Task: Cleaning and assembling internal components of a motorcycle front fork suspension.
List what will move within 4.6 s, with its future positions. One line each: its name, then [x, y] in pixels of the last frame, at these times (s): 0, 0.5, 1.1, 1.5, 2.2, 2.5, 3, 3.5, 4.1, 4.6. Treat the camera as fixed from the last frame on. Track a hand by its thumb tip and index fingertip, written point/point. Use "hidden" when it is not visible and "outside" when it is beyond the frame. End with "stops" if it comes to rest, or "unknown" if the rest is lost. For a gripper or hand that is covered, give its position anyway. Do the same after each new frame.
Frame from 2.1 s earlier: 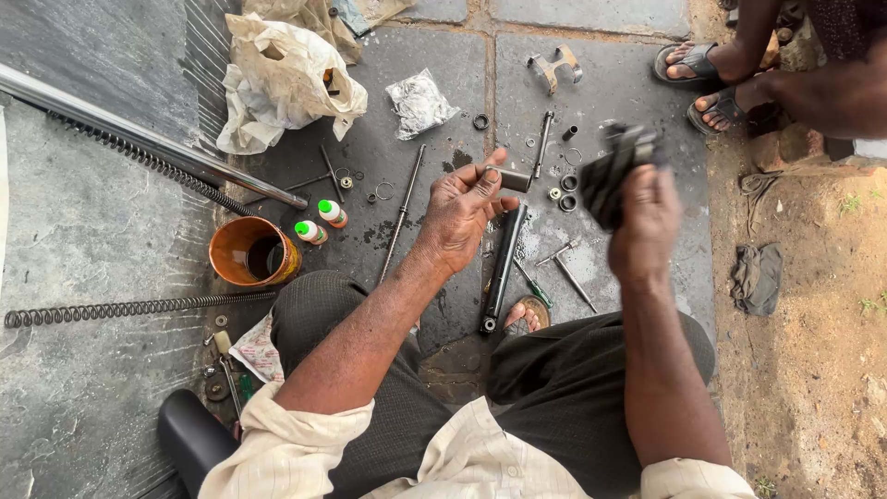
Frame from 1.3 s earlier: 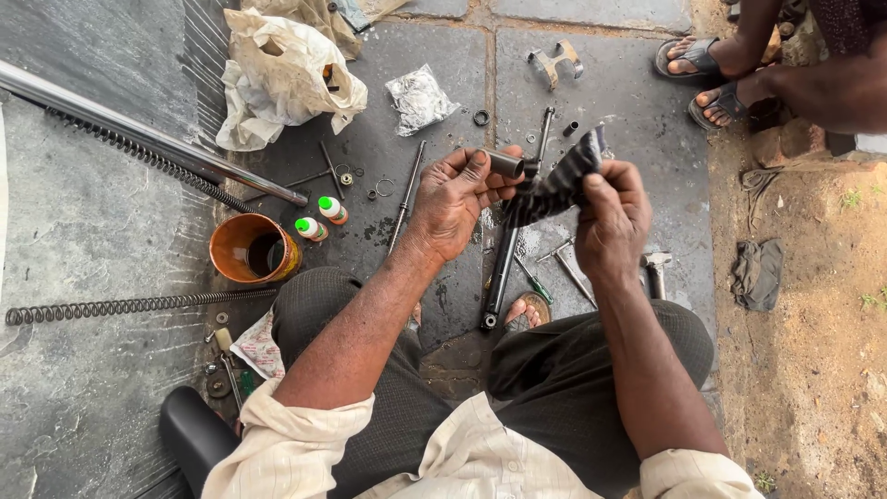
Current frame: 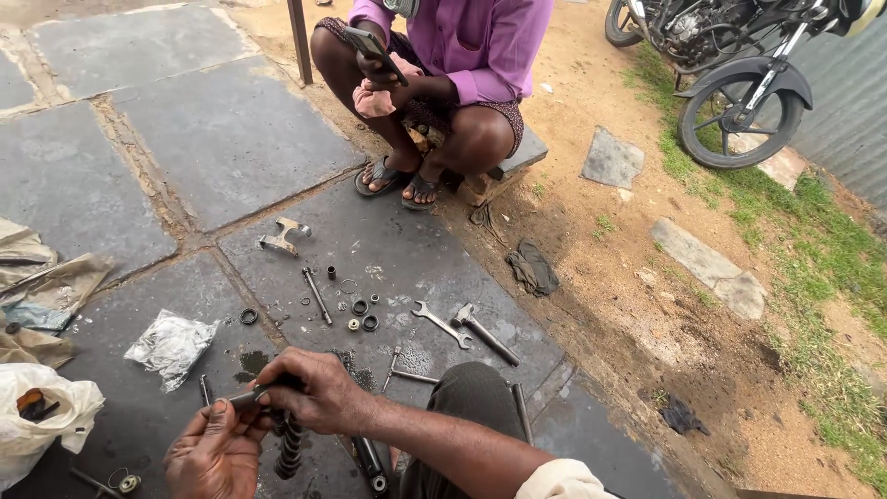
dark striped rag: [287, 437] [295, 418] [277, 431] [297, 407] [310, 395] [291, 425] [303, 415] [295, 416] [276, 360] [336, 440]
short steel sleeve: [241, 402] [241, 386] [242, 374] [261, 373] [270, 369] [266, 372] [257, 375] [271, 378] [275, 396] [286, 403]
left hand: [218, 404]/[236, 397] [222, 388]/[230, 380] [217, 375]/[229, 369] [237, 375]/[245, 365] [255, 374]/[255, 364] [248, 374]/[250, 368] [231, 374]/[243, 369] [257, 384]/[262, 372] [254, 400]/[274, 394] [287, 418]/[276, 394]
right hand: [262, 400]/[267, 383] [272, 396]/[258, 385] [264, 396]/[257, 371] [289, 376]/[290, 355] [301, 363]/[304, 353] [291, 380]/[285, 363] [283, 376]/[276, 363] [298, 367]/[292, 355] [292, 390]/[283, 378] [304, 386]/[299, 387]

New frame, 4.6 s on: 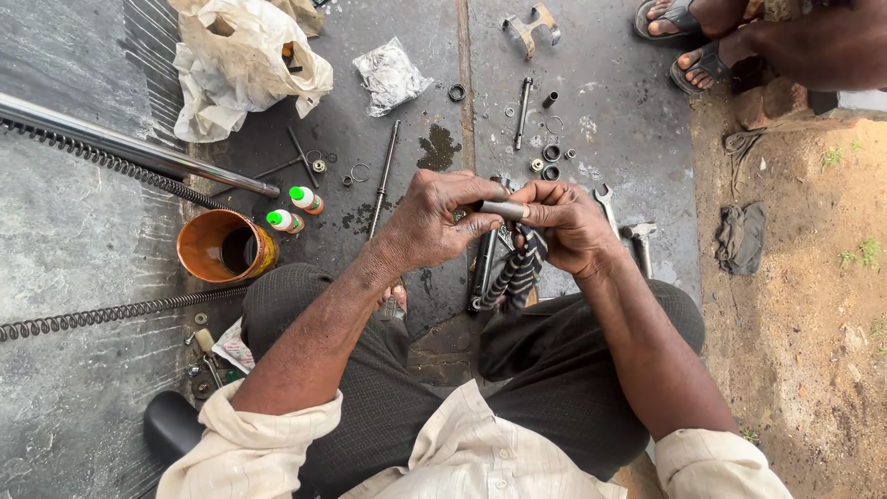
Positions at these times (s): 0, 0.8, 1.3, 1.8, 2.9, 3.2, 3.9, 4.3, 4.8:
dark striped rag: [516, 272] [496, 272] [514, 240] [503, 244] [508, 267] [503, 266] [515, 229] [529, 270] [525, 230]
left hand: [502, 224]/[506, 196] [494, 226]/[500, 208] [479, 181]/[495, 204] [485, 204]/[494, 202] [494, 219]/[504, 207] [500, 236]/[512, 211] [480, 189]/[494, 193] [505, 231]/[515, 200] [484, 196]/[497, 216]
right hand: [522, 206]/[516, 203] [520, 219]/[519, 207] [515, 224]/[521, 216] [528, 217]/[526, 204] [524, 224]/[528, 214] [530, 227]/[529, 215] [525, 204]/[521, 192] [533, 204]/[524, 201] [520, 223]/[517, 211]

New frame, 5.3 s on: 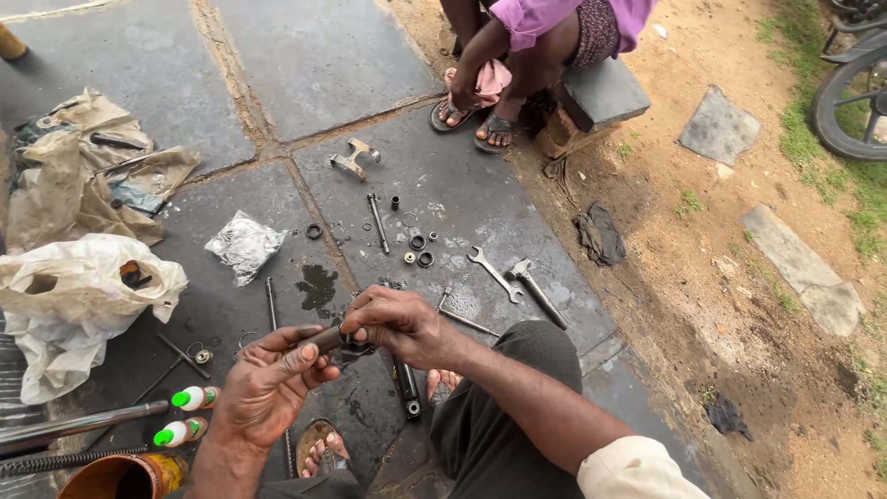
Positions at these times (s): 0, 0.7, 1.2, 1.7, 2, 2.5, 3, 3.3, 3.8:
dark striped rag: [355, 349] [383, 357] [374, 368] [398, 375] [406, 286] [404, 373] [382, 343] [367, 350] [238, 331]
short steel sleeve: [324, 340] [335, 333] [333, 344] [342, 340] [330, 345] [365, 334] [361, 316] [346, 322] [367, 310]
left hand: [304, 347]/[320, 331] [328, 355]/[324, 317] [308, 353]/[317, 340] [343, 362]/[336, 334] [302, 345]/[321, 336] [349, 352]/[343, 324] [341, 331]/[348, 307] [313, 314]/[321, 312] [111, 323]/[134, 316]
right hand: [358, 337]/[345, 329] [365, 328]/[356, 326] [361, 341]/[355, 329] [367, 336]/[352, 335] [361, 349]/[349, 334] [393, 329]/[372, 315] [371, 333]/[358, 308] [349, 346]/[344, 322] [370, 329]/[370, 322]

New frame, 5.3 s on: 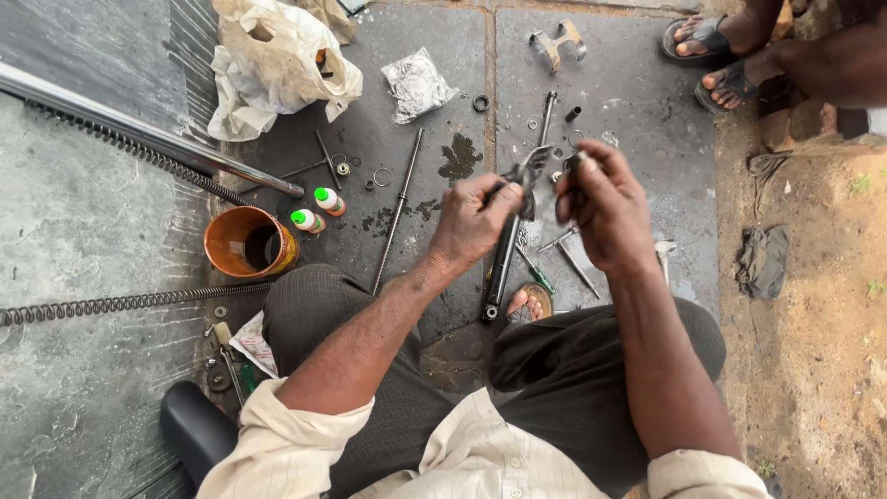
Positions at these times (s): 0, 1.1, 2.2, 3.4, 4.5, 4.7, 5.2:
dark striped rag: [524, 177] [505, 196] [518, 210] [440, 144] [409, 136] [421, 134] [470, 170]
short steel sleeve: [574, 165] [527, 186] [537, 176] [382, 168] [370, 151] stops
thin wire retaining ring: [381, 176] [381, 176] [381, 176] [381, 176] [383, 180] [392, 176] [469, 125]
left hand: [518, 188]/[517, 204] [519, 187]/[517, 181] [521, 192]/[528, 185] [445, 146]/[450, 139] [413, 136]/[420, 129] [428, 126]/[436, 125] [467, 131]/[464, 153]
right hand: [588, 163]/[563, 160] [530, 198]/[529, 176] [537, 194]/[536, 167] [374, 174]/[381, 164] [388, 182]/[393, 175] [399, 170]/[407, 167] [485, 140]/[483, 129]

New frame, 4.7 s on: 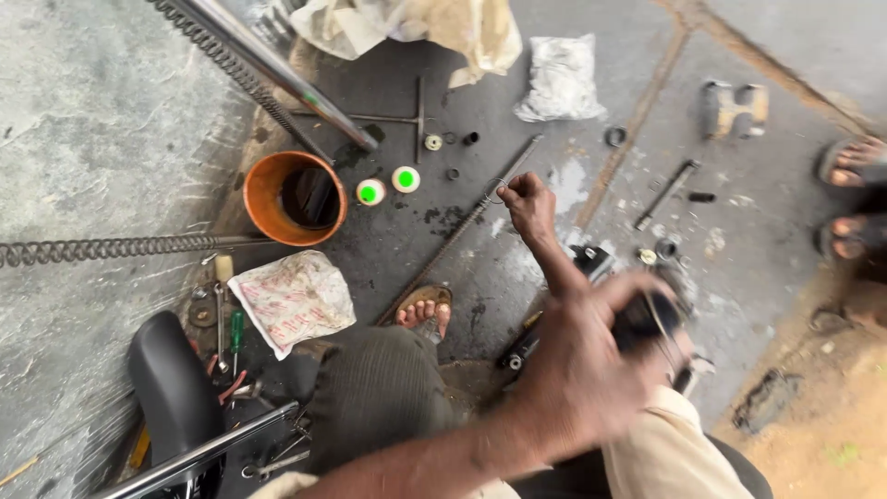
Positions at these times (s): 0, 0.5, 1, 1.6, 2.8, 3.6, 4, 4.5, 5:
dark striped rag: [649, 322] [670, 381] [723, 433] [737, 417] [682, 392] [671, 297] [637, 329] [577, 280] [577, 286]
thin wire retaining ring: [493, 194] [740, 375] [788, 418] [796, 436] [723, 373] [713, 348] [513, 224] [480, 148] [480, 148]
short coil spring: [452, 173] [452, 173] [452, 173] [452, 173] [452, 173] [452, 173] [452, 173] [452, 173] [486, 154]
left hand: [682, 343]/[673, 315] [712, 349]/[671, 346] [760, 426]/[738, 407] [764, 430]/[752, 409] [717, 358]/[705, 359] [707, 305]/[700, 275] [710, 414]/[705, 366] [676, 331]/[648, 300] [678, 341]/[662, 298]
right hand: [502, 186]/[512, 186] [726, 372]/[743, 371] [781, 399]/[780, 407] [790, 415]/[787, 413] [744, 369]/[723, 364] [745, 312]/[732, 316] [514, 206]/[513, 204] [461, 171]/[465, 148] [493, 163]/[491, 144]

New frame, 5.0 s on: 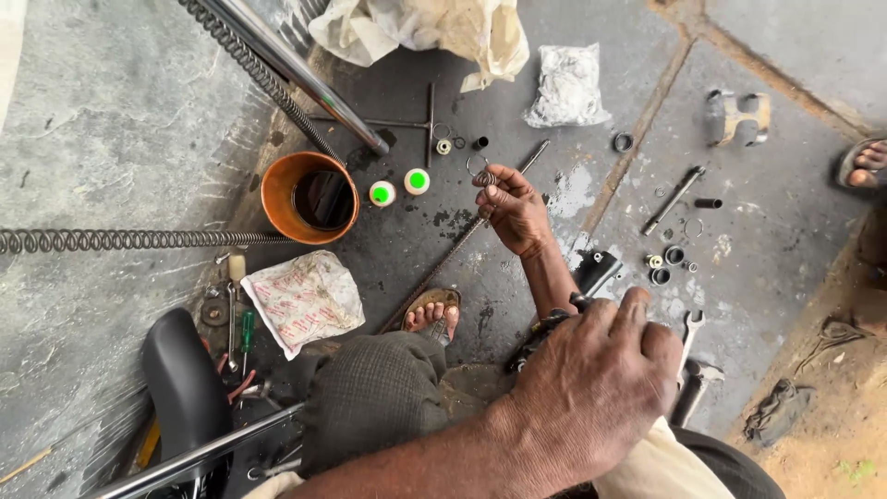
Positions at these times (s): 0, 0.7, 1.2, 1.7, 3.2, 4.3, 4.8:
dark striped rag: [559, 319] [556, 325] [562, 293] [673, 378] [705, 484] [702, 441] [748, 461]
short coil spring: [484, 179] hidden hidden [503, 243] stops
small grooved metal piston: [443, 146] [443, 146] [490, 168] [673, 317] [737, 418] [715, 363] hidden
left hand: [655, 380]/[641, 336] [660, 379]/[629, 353] [646, 355]/[621, 326] [709, 387]/[690, 349] outside/[759, 443] [737, 390]/[752, 408] [728, 384]/[748, 424]
right hand: [491, 188]/[490, 169] [460, 170]/[466, 153] [503, 167]/[493, 164] [661, 361]/[688, 323] [755, 494]/[781, 445] [733, 448]/[755, 413] [743, 460]/[811, 454]

